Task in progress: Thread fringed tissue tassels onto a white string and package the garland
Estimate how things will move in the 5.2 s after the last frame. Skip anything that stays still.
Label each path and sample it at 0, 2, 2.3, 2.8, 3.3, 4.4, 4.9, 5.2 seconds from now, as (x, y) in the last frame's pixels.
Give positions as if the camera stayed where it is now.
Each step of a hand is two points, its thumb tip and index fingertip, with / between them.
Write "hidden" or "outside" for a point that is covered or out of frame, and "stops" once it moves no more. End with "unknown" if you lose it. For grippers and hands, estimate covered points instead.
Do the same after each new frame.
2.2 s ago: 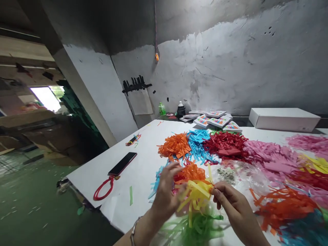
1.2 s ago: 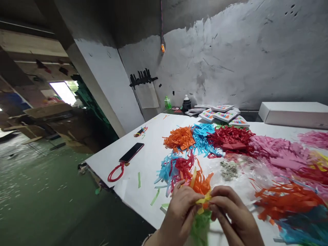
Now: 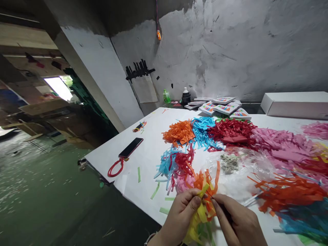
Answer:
yellow tissue tassel: (198, 215) (208, 231) stops
pink tissue tassel: (184, 182) (199, 204) (200, 203) (197, 206) (198, 207) (198, 177) stops
red tissue tassel: (183, 163) (183, 163) (183, 163) (183, 163) (183, 163) (184, 167) (194, 171) (209, 184)
left hand: (202, 198)/(208, 199) (201, 194)/(201, 196) (206, 203)/(206, 202) (200, 191)/(199, 190) (201, 193)/(200, 192) (193, 152)/(193, 151) (196, 169)/(196, 169) (206, 189)/(212, 187)
right hand: (215, 207)/(208, 201) (214, 203)/(208, 197) (217, 199)/(210, 195) (211, 206)/(206, 206) unknown

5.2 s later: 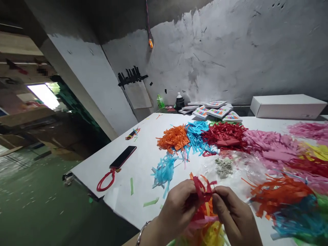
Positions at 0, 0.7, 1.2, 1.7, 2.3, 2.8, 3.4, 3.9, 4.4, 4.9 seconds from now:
red tissue tassel: (202, 195) (199, 221) (195, 207) (188, 214) (205, 189) stops
blue tissue tassel: (165, 171) (165, 171) (165, 171) (165, 171) (165, 171) (165, 171) (167, 159) (158, 144) (192, 223) (198, 224)
orange tissue tassel: (205, 208) (205, 208) (205, 208) (205, 208) (180, 170) (179, 180) (173, 169) stops
white string: hidden (248, 211) (246, 210) (237, 237) (235, 208) hidden hidden hidden (244, 214) (249, 211)
left hand: (200, 199)/(206, 196) (202, 204)/(201, 205) (200, 213)/(204, 211) outside (168, 169)/(172, 164) (172, 174)/(173, 176) (173, 151)/(171, 147) (159, 149)/(164, 144) (197, 205)/(201, 199) (205, 205)/(203, 203)
right hand: (216, 197)/(210, 198) (213, 219)/(206, 215) (209, 210)/(205, 200) (241, 190)/(239, 192) (254, 187)/(255, 189) (223, 197)/(220, 195) (209, 204)/(207, 203) (210, 208)/(207, 205) (219, 216)/(205, 207) (220, 216)/(212, 207)

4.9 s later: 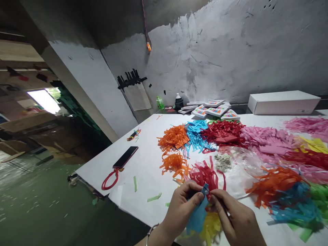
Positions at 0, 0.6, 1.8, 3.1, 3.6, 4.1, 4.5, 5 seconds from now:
red tissue tassel: (205, 178) (205, 178) (205, 178) hidden (222, 175) stops
blue tissue tassel: (198, 212) (198, 211) (195, 210) hidden (218, 207) stops
orange tissue tassel: (175, 164) (175, 164) (175, 164) (175, 164) (178, 169) (180, 179) (182, 191) (190, 213)
white string: (243, 197) (239, 196) (239, 196) (208, 190) (220, 184) (229, 180) (228, 182) (230, 184)
left hand: (204, 194)/(202, 193) (203, 190)/(199, 192) (203, 192)/(198, 195) (172, 173)/(173, 173) (178, 166)/(185, 165) unknown
right hand: (217, 203)/(210, 196) (214, 203)/(208, 203) (213, 202)/(208, 205) unknown

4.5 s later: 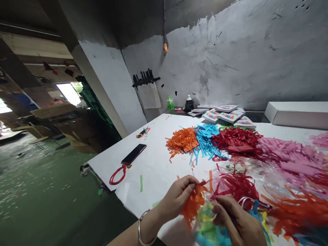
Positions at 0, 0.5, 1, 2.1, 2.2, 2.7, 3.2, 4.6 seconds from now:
red tissue tassel: (236, 188) (236, 188) (236, 188) (236, 188) (236, 188) (236, 188) (236, 188) (283, 203)
orange tissue tassel: (194, 202) (205, 231) (208, 234) outside outside outside outside (276, 245)
white string: (249, 201) (252, 205) (253, 206) (261, 209) (262, 210) (265, 210) (270, 218) (228, 193)
left hand: (195, 182)/(199, 188) (210, 204)/(211, 205) (211, 204)/(211, 207) (229, 225)/(227, 229) (229, 227)/(227, 230) (237, 235)/(233, 240) (235, 227)/(230, 236) (156, 159)/(154, 160)
right hand: (221, 209)/(215, 200) (225, 218)/(219, 216) (227, 221)/(221, 219) (238, 226)/(231, 223) (238, 229)/(231, 225) (239, 233)/(230, 230) (246, 237)/(231, 226) (321, 238)/(308, 225)

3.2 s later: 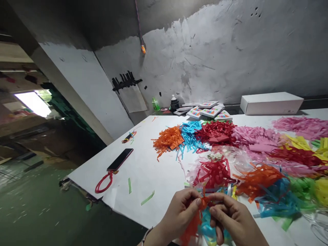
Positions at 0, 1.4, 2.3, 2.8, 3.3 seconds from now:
red tissue tassel: (213, 174) (245, 177) (271, 167) (276, 168) (280, 169)
orange tissue tassel: (195, 220) (238, 208) (263, 199) (269, 200) (274, 202)
white string: (229, 187) (202, 176) (173, 184) (193, 174) (183, 194)
left hand: (203, 200)/(203, 209) (139, 159)/(135, 160) (132, 160)/(129, 164) (99, 169)/(96, 173) (140, 160)/(140, 162)
right hand: (210, 205)/(204, 202) (267, 195)/(260, 188) (211, 199)/(211, 207) unknown

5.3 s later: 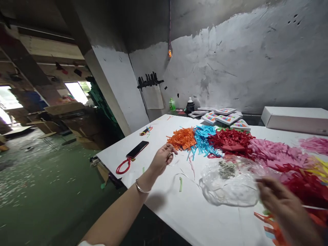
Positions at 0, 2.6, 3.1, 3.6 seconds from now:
yellow tissue tassel: hidden outside (246, 181) (240, 197)
pink tissue tassel: hidden hidden (255, 162) (252, 170)
red tissue tassel: (305, 188) (298, 167) (232, 134) (219, 138)
blue tissue tassel: hidden (278, 201) (220, 177) hidden
orange tissue tassel: (292, 229) (315, 187) (231, 161) (222, 177)
green tissue tassel: hidden outside (257, 202) (228, 206)
white string: (192, 181) (268, 216) (239, 201) (194, 197)
left hand: (173, 145)/(173, 148) (275, 172)/(261, 173) (206, 150)/(210, 147) (199, 159)/(199, 159)

